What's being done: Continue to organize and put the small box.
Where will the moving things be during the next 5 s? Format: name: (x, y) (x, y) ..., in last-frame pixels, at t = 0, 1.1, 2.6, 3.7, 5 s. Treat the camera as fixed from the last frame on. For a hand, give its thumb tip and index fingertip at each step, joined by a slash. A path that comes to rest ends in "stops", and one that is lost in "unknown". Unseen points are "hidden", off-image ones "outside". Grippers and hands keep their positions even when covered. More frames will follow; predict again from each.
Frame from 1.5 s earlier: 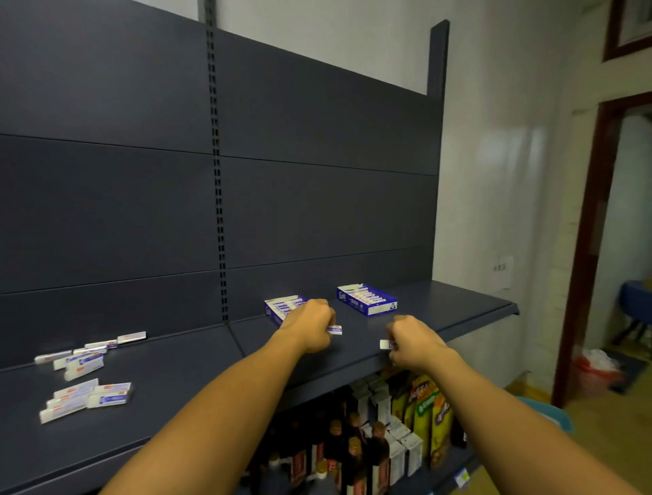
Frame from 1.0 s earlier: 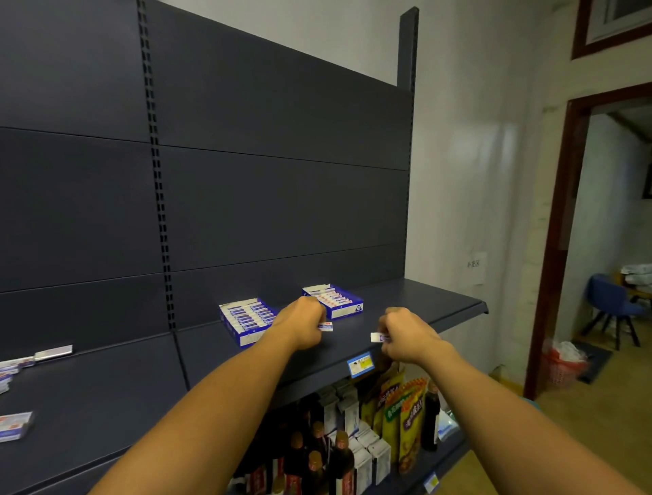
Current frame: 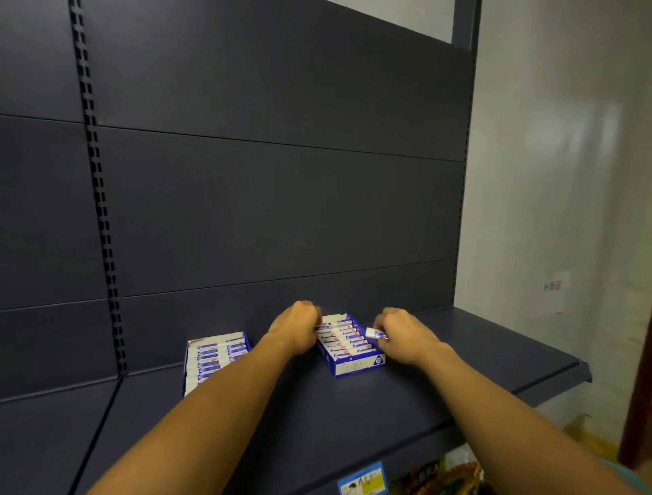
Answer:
small white and blue eraser box: (376, 334) (354, 314) (338, 321) hidden hidden
left hand: (316, 330)/(320, 319) (322, 328)/(323, 321) (293, 324)/(292, 319) outside outside
right hand: (372, 340)/(372, 328) (354, 316)/(349, 308) (345, 319)/(336, 313) (182, 389)/(173, 387) outside

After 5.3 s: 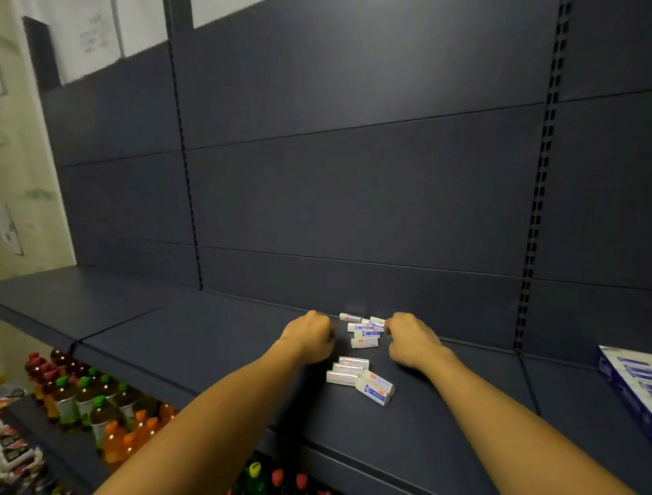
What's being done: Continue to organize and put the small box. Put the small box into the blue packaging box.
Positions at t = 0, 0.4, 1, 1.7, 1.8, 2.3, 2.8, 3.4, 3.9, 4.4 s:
small white and blue eraser box: (360, 328) (360, 328) (364, 327) (348, 325) (346, 324) (347, 325) (374, 321) (477, 354) outside outside
small white and blue eraser box: (367, 335) (367, 335) (367, 335) (363, 331) (363, 332) (380, 331) (431, 339) (648, 447) outside hidden
left hand: (327, 336)/(326, 338) (345, 327)/(348, 330) (364, 342)/(360, 337) (346, 332)/(353, 317) (345, 330)/(351, 318) (345, 332)/(348, 321) (371, 320)/(381, 313) (458, 339)/(474, 341) outside outside
right hand: (397, 341)/(390, 333) (398, 330)/(388, 321) (389, 327)/(380, 319) (360, 337)/(362, 324) (359, 337)/(361, 325) (382, 334)/(384, 329) (447, 343)/(443, 334) outside outside unknown

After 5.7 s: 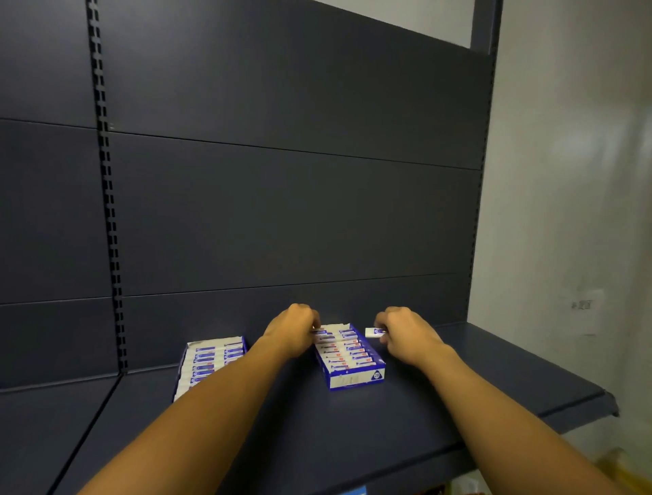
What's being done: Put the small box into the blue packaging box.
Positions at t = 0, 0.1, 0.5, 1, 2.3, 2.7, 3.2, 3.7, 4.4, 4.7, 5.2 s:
small white and blue eraser box: (375, 332) (373, 328) (369, 321) (353, 322) (349, 333) hidden hidden hidden hidden hidden hidden
left hand: (314, 334)/(317, 323) (319, 331)/(321, 322) (329, 334)/(328, 327) (327, 343)/(327, 332) (309, 329)/(311, 327) (240, 332)/(245, 329) (85, 406)/(70, 407) outside outside outside outside
right hand: (382, 336)/(377, 326) (378, 331)/(374, 322) (374, 324)/(368, 316) (356, 329)/(351, 319) (357, 334)/(357, 333) (325, 322)/(314, 319) (241, 364)/(239, 362) (82, 460)/(79, 456) outside outside (7, 376)/(2, 372)

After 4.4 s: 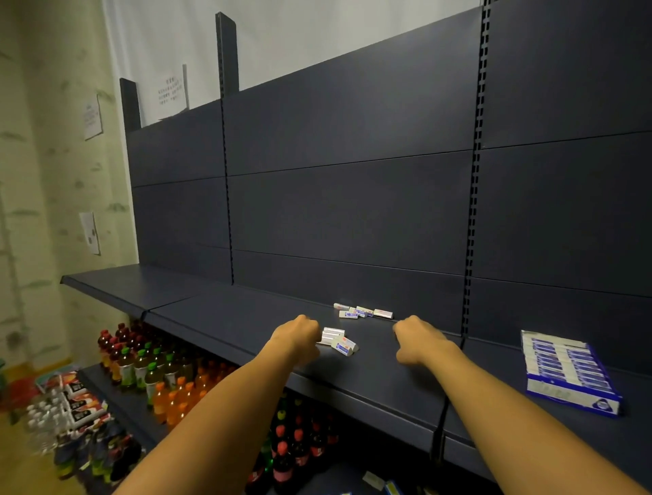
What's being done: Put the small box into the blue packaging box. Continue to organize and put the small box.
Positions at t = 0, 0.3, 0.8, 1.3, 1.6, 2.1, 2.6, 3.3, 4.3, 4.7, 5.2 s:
small white and blue eraser box: (348, 314) (348, 314) (348, 314) (352, 315) (338, 306) (321, 306) (336, 302) (418, 325) (592, 420) outside outside
small white and blue eraser box: hidden (357, 311) (357, 311) (357, 311) (357, 311) (352, 310) (365, 320) (470, 344) outside outside outside
left hand: (314, 346)/(314, 340) (320, 317)/(325, 313) (345, 315)/(346, 304) (344, 319)/(347, 311) (333, 306)/(332, 305) (315, 308)/(317, 306) (329, 304)/(331, 301) (408, 327)/(413, 322) (570, 412)/(579, 404) outside outside
right hand: (409, 350)/(406, 348) (398, 321)/(395, 319) (409, 312)/(404, 309) (393, 309)/(388, 308) (374, 307)/(370, 306) (353, 318)/(355, 308) (369, 326)/(369, 318) (470, 354)/(478, 344) outside outside outside

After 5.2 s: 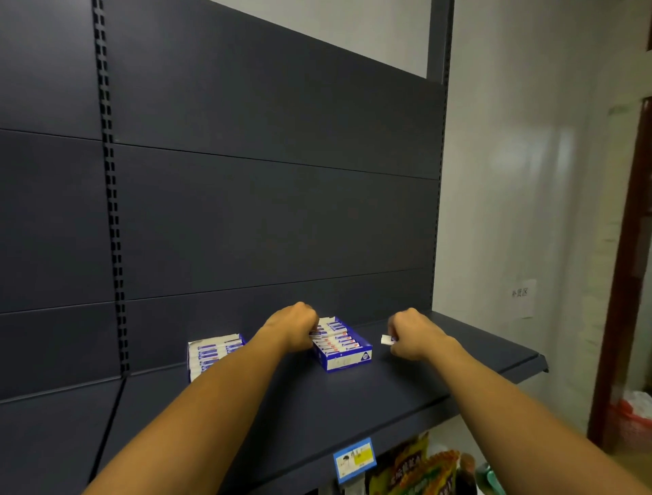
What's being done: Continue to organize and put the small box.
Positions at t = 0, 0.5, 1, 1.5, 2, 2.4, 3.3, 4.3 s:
small white and blue eraser box: (389, 340) (358, 325) (335, 323) (333, 329) (334, 334) (333, 336) (332, 337) hidden
left hand: (312, 339)/(314, 328) (320, 328)/(319, 319) (320, 329)/(319, 320) (326, 333)/(325, 324) (325, 331)/(324, 326) (324, 332)/(323, 326) (324, 332)/(323, 326) (152, 372)/(146, 384)
right hand: (395, 348)/(393, 341) (363, 330)/(360, 323) (341, 324)/(336, 317) (339, 332)/(334, 321) (338, 335)/(333, 324) (337, 337)/(330, 324) (336, 332)/(331, 323) (287, 344)/(281, 335)

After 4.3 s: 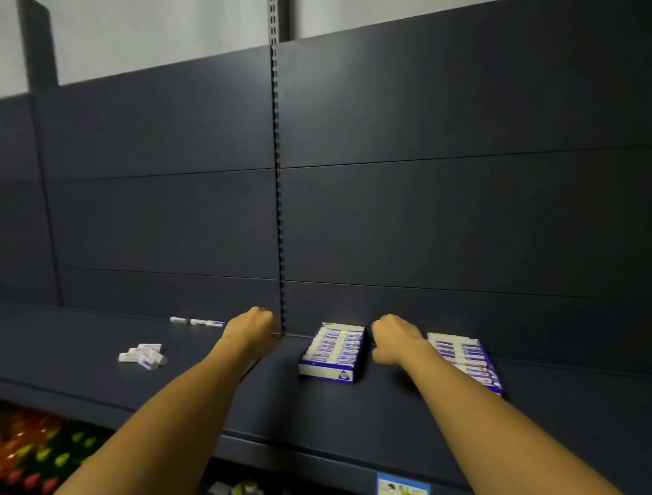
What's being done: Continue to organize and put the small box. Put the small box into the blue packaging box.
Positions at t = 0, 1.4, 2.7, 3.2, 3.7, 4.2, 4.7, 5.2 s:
small white and blue eraser box: (179, 319) (179, 319) (180, 318) (165, 314) (160, 316) (171, 308) (206, 312) (230, 325)
small white and blue eraser box: (199, 322) (199, 322) (199, 322) (197, 322) (191, 322) (193, 313) (229, 320) (257, 335)
left hand: (266, 333)/(263, 339) (131, 325)/(138, 325) (174, 316)/(177, 316) (161, 314)/(166, 311) (156, 317)/(160, 315) (168, 309)/(176, 302) (200, 312)/(207, 308) (222, 321)/(230, 321)
right hand: (380, 347)/(380, 337) (208, 324)/(206, 322) (216, 314)/(214, 314) (198, 318)/(204, 314) (190, 320)/(193, 317) (193, 311)/(198, 308) (232, 322)/(232, 314) (259, 337)/(263, 331)

